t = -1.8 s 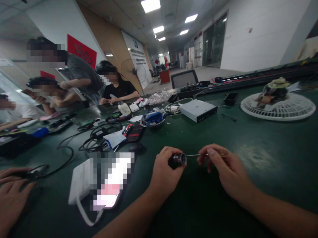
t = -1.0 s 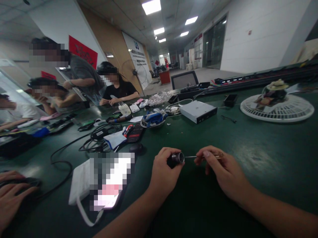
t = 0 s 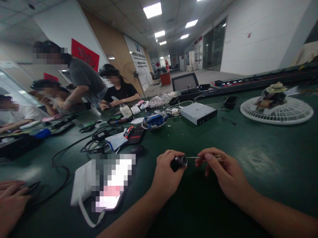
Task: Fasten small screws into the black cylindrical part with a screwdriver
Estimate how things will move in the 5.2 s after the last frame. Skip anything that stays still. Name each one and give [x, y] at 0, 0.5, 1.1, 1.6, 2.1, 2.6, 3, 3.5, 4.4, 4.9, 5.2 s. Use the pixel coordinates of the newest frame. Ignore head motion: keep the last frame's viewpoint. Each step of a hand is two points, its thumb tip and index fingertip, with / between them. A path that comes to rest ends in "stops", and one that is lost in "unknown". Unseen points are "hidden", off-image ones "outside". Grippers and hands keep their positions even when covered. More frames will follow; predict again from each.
black cylindrical part with metal rim: [180, 161] [179, 160] [180, 162] [179, 161] [180, 162] [180, 165] [176, 160] [177, 157] [180, 162] [185, 166] [188, 171]
small screwdriver: [210, 157] [209, 161] [209, 163] [209, 163] [208, 164] [208, 163] [215, 152] [203, 158] [203, 157] [205, 154] [205, 153]
small dark round insert: hidden hidden hidden hidden hidden [188, 168] [203, 171] [200, 169] [194, 166] [192, 165] hidden
left hand: [183, 166]/[185, 157] [182, 165]/[183, 156] [184, 166]/[185, 157] [183, 165]/[184, 156] [183, 166]/[185, 158] [184, 168]/[188, 159] [180, 163]/[180, 153] [182, 161]/[179, 153] [178, 166]/[183, 159] [187, 173]/[190, 162] [190, 178]/[195, 167]
right hand: [205, 154]/[197, 158] [201, 158]/[194, 162] [196, 163]/[198, 167] [198, 160]/[199, 166] [197, 163]/[196, 168] [198, 160]/[198, 166] [206, 153]/[201, 151] [202, 170]/[199, 169] [200, 171]/[204, 173] [198, 168]/[206, 171] [198, 169]/[207, 170]

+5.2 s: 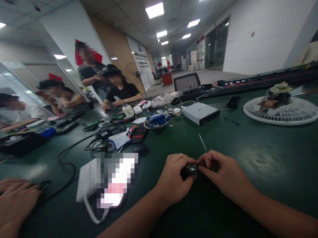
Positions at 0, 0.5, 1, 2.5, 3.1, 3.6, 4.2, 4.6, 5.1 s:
black cylindrical part with metal rim: [190, 170] [189, 169] [188, 167] [175, 157] [181, 159] [181, 161] stops
small screwdriver: [208, 153] [208, 153] [209, 153] [202, 164] [203, 168] [204, 168] [203, 169] [203, 171] [204, 168]
left hand: [193, 177]/[198, 167] [193, 175]/[198, 165] [193, 172]/[196, 162] [176, 160]/[176, 152] [181, 164]/[184, 156] [182, 165]/[186, 157] stops
right hand: [201, 168]/[210, 169] [199, 168]/[210, 170] [198, 166]/[209, 169] [200, 164]/[191, 160] [201, 168]/[191, 164] [200, 167]/[191, 165] [201, 170]/[191, 167] [202, 170]/[193, 169] [201, 168]/[192, 166]

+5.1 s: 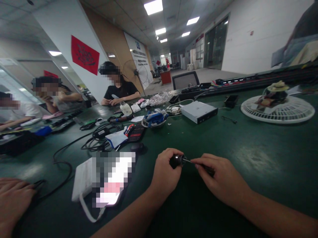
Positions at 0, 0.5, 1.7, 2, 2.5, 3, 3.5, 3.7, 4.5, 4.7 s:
black cylindrical part with metal rim: [177, 160] [173, 154] [175, 159] [184, 164] [187, 169] [182, 160] [176, 159] [180, 162] [171, 150] [168, 149]
small screwdriver: [201, 166] [202, 156] [203, 156] [205, 157] [206, 157] [200, 161] [198, 168] [201, 165] [201, 160] [197, 170]
small dark round insert: hidden [189, 168] [194, 162] [191, 163] hidden hidden hidden hidden hidden hidden
left hand: [178, 164]/[182, 156] [175, 158]/[175, 149] [179, 162]/[182, 152] [190, 169]/[192, 158] [192, 175]/[192, 164] [183, 165]/[185, 156] [177, 162]/[180, 154] [179, 165]/[183, 157] [175, 153]/[172, 145] [173, 149]/[169, 141]
right hand: [198, 166]/[189, 164] [197, 167]/[193, 158] [196, 162]/[194, 162] [195, 164]/[194, 164] [195, 166]/[195, 167] [198, 162]/[195, 153] [197, 168]/[188, 167] [197, 166]/[189, 165] [197, 168]/[192, 164] [197, 172]/[196, 171]

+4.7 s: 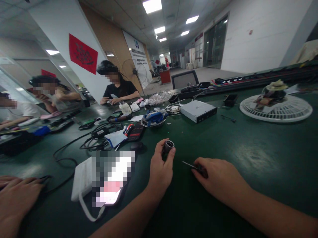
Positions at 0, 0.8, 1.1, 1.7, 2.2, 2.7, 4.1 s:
black cylindrical part with metal rim: [167, 148] [183, 162] [187, 169] [178, 157] [178, 159] [180, 162] [184, 163]
small screwdriver: [196, 169] [199, 161] [199, 161] [202, 157] [199, 169] [200, 166] [202, 164]
left hand: [172, 148]/[169, 141] [184, 166]/[187, 159] [186, 170]/[194, 165] [179, 161]/[181, 153] [175, 161]/[184, 153] [177, 164]/[187, 155] [187, 168]/[192, 160]
right hand: [196, 171]/[195, 170] [195, 165]/[190, 164] [193, 169]/[194, 162] [198, 158]/[195, 154] [196, 170]/[190, 169] [197, 166]/[191, 166] [194, 164]/[191, 167]

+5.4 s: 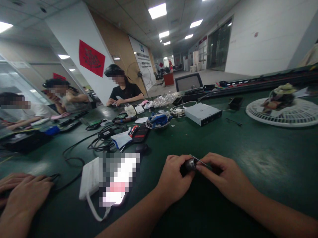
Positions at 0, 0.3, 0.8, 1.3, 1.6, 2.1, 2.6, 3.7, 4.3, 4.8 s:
black cylindrical part with metal rim: [189, 165] [189, 167] [190, 164] [191, 167] [193, 168] [193, 171] [180, 162] [182, 166] [178, 159] [180, 161]
small screwdriver: [206, 165] [206, 168] [208, 167] [209, 168] [208, 162] [204, 164] [204, 169] [206, 173] [207, 163] [202, 166]
left hand: [194, 171]/[197, 162] [193, 172]/[196, 162] [193, 171]/[196, 161] [193, 173]/[198, 165] [196, 173]/[199, 163] [196, 175]/[201, 168] [178, 166]/[184, 158] [179, 167]/[187, 162] [178, 163]/[182, 156] [178, 165]/[184, 157]
right hand: [198, 167]/[196, 169] [198, 169]/[195, 172] [200, 168]/[197, 173] [200, 168]/[196, 169] [202, 163]/[198, 164] [198, 169]/[199, 169] [200, 168]/[196, 168] [201, 174]/[193, 171] [203, 169]/[197, 163] [202, 168]/[199, 166]

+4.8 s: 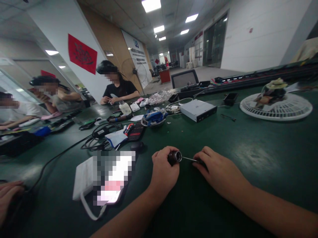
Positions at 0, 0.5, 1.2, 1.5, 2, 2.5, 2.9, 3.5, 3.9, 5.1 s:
black cylindrical part with metal rim: [175, 157] [183, 162] [188, 169] [188, 168] [187, 168] [176, 157] [177, 160] [176, 159] [172, 153] [185, 164]
small screwdriver: [197, 161] [201, 157] [198, 162] [198, 162] [198, 164] [199, 164] [200, 165] [198, 165] [196, 168] [201, 162]
left hand: [174, 161]/[179, 153] [182, 166]/[188, 158] [188, 171]/[196, 165] [191, 172]/[196, 165] [190, 174]/[195, 168] [175, 162]/[179, 154] [175, 164]/[181, 156] [176, 162]/[179, 154] [176, 156]/[176, 149] [191, 168]/[193, 160]
right hand: [197, 164]/[194, 162] [196, 160]/[190, 158] [194, 167]/[190, 162] [195, 165]/[190, 160] [194, 170]/[189, 161] [197, 165]/[190, 163] [197, 167]/[188, 164] [197, 167]/[190, 164] [193, 173]/[195, 173] [198, 163]/[192, 162]

